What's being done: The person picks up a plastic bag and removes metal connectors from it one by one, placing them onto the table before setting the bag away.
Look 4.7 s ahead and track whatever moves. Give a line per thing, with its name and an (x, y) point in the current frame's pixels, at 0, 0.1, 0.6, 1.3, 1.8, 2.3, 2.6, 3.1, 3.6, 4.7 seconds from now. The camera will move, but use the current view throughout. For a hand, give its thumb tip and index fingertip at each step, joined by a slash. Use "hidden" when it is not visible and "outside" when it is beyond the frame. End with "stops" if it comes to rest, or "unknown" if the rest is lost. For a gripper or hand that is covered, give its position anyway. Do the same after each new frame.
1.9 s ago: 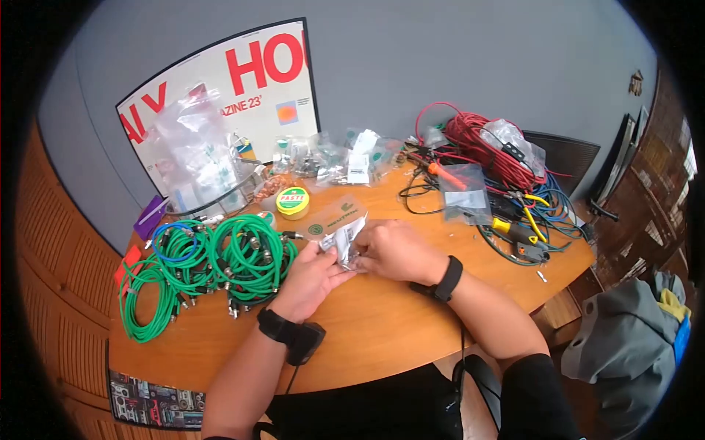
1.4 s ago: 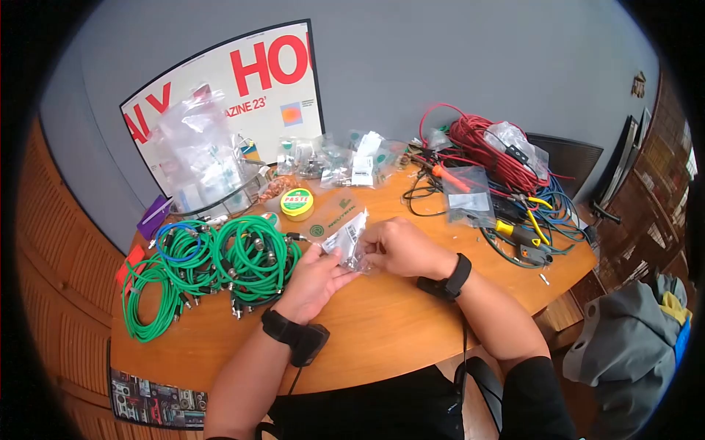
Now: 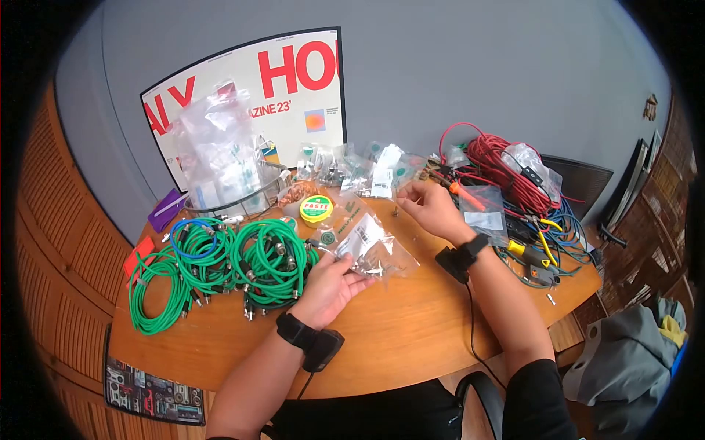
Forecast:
right hand: (402, 201)/(403, 198) (400, 213)/(400, 214) (378, 264)/(373, 258) (413, 218)/(416, 214) (410, 205)/(413, 203) (385, 257)/(384, 252) (376, 271)/(374, 263) (381, 268)/(378, 263) (419, 219)/(420, 216) (370, 271)/(366, 263)

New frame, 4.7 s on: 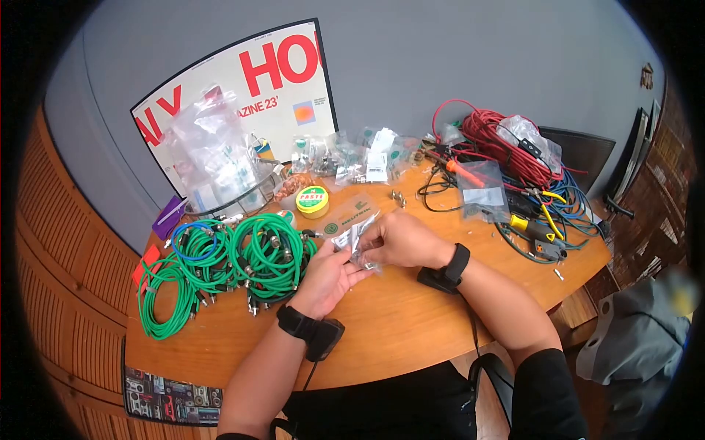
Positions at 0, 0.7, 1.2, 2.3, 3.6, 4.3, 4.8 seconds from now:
small metal connector: hidden hidden hidden hidden hidden (385, 210) (403, 213)
right hand: (367, 257)/(363, 249) (372, 257)/(369, 248) (378, 258)/(373, 251) (412, 209)/(414, 204) (375, 249)/(370, 247) (385, 213)/(386, 212) (411, 212)/(412, 206)

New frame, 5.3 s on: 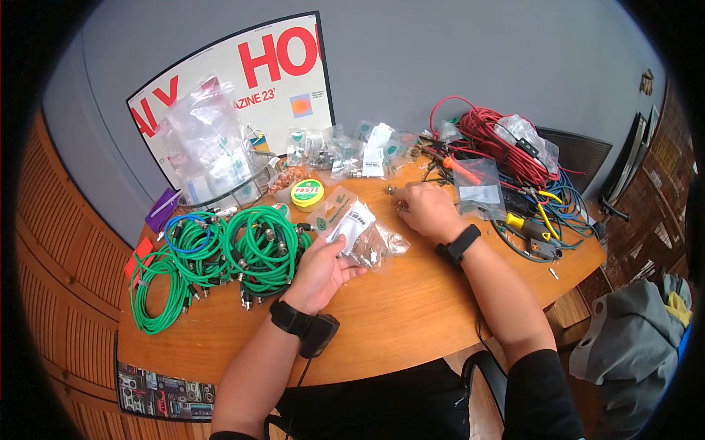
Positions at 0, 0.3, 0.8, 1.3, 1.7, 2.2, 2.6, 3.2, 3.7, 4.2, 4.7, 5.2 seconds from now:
small metal connector: hidden hidden hidden hidden (398, 197) (400, 215) hidden hidden hidden (400, 215) stops
small metal connector: hidden hidden hidden hidden hidden hidden hidden hidden (395, 192) (378, 182) (379, 192) (380, 190)
right hand: (404, 207)/(400, 205) (403, 207)/(400, 200) (377, 244)/(380, 239) (381, 251)/(372, 251) (403, 195)/(401, 192) (405, 209)/(404, 204) (378, 238)/(377, 236) (362, 250)/(360, 246) (401, 185)/(399, 181) (382, 179)/(383, 174) (382, 187)/(383, 183) (383, 211)/(380, 210)

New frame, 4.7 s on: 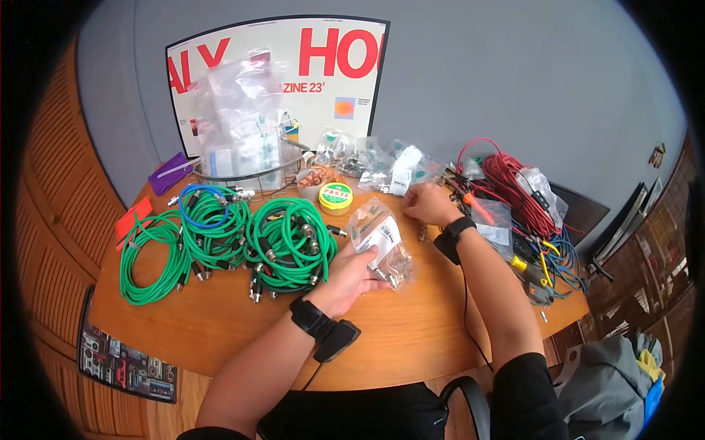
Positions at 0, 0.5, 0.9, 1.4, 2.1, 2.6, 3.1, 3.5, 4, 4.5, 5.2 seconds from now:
small metal connector: hidden hidden hidden hidden hidden hidden hidden hidden (392, 257) (436, 200) (399, 205)
right hand: (409, 207)/(409, 204) (414, 231)/(410, 230) (396, 260)/(392, 252) (388, 279)/(389, 274) (387, 271)/(398, 267) (384, 273)/(390, 266) (380, 273)/(379, 265) (389, 270)/(387, 266) (399, 265)/(392, 259) (437, 204)/(437, 199) (405, 206)/(400, 204)

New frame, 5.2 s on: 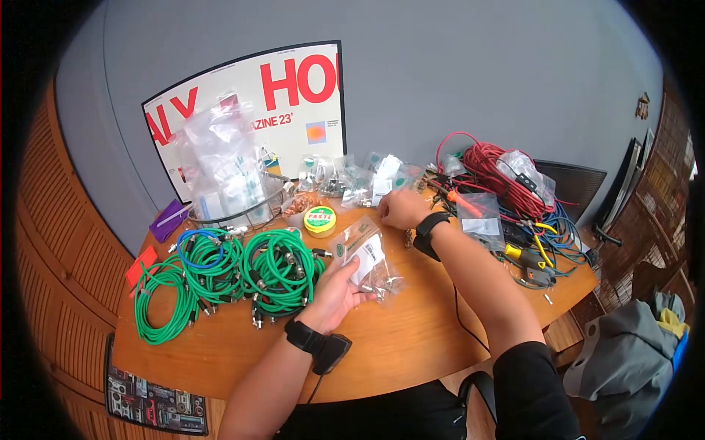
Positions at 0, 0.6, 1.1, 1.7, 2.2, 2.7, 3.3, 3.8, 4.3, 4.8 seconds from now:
clear plastic bag with white barcode label: (367, 256) (366, 259) (367, 258) (362, 259) (367, 265) (365, 265) (385, 281) (396, 289) (396, 290) (393, 298)
small metal connector: hidden hidden hidden hidden hidden hidden (409, 285) (370, 210) (369, 219) (370, 223)
left hand: (356, 258)/(366, 251) (355, 258)/(365, 252) (356, 258)/(365, 252) (356, 258)/(367, 252) (358, 259)/(369, 253) (360, 258)/(369, 252) (379, 272)/(381, 269) (380, 279)/(362, 250) (379, 279)/(364, 254) (374, 286)/(367, 258)
right hand: (388, 217)/(383, 215) (412, 244)/(411, 228) (412, 246)/(407, 230) (377, 277)/(369, 270) (379, 290)/(372, 283) (379, 292)/(375, 286) (414, 287)/(410, 282) (377, 214)/(376, 209) (374, 215)/(372, 212) (424, 295)/(419, 293)

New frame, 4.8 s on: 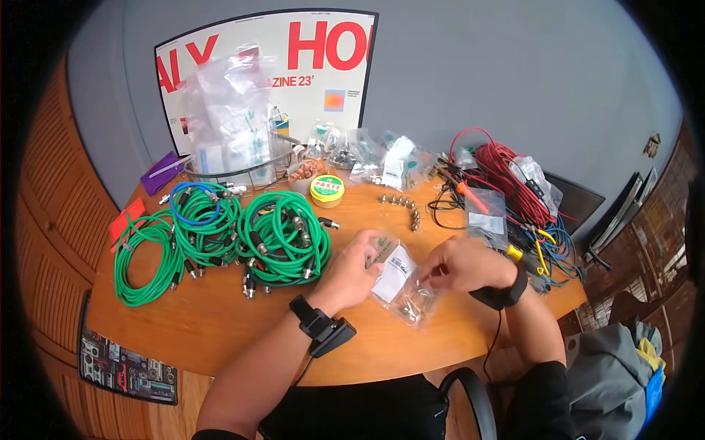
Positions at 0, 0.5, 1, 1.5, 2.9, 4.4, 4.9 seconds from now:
clear plastic bag with white barcode label: (400, 280) (399, 277) (404, 277) (405, 277) (386, 267) (400, 272) (401, 273)
small metal connector: hidden (424, 283) (411, 217) (379, 202) (378, 204) (378, 204) hidden
small metal connector: hidden hidden hidden hidden hidden (413, 228) (379, 204)
right hand: (433, 282)/(428, 279) (428, 292)/(425, 286) (415, 219)/(414, 218) (384, 198)/(385, 194) (394, 299)/(403, 290) (411, 229)/(409, 229) (387, 204)/(387, 198)

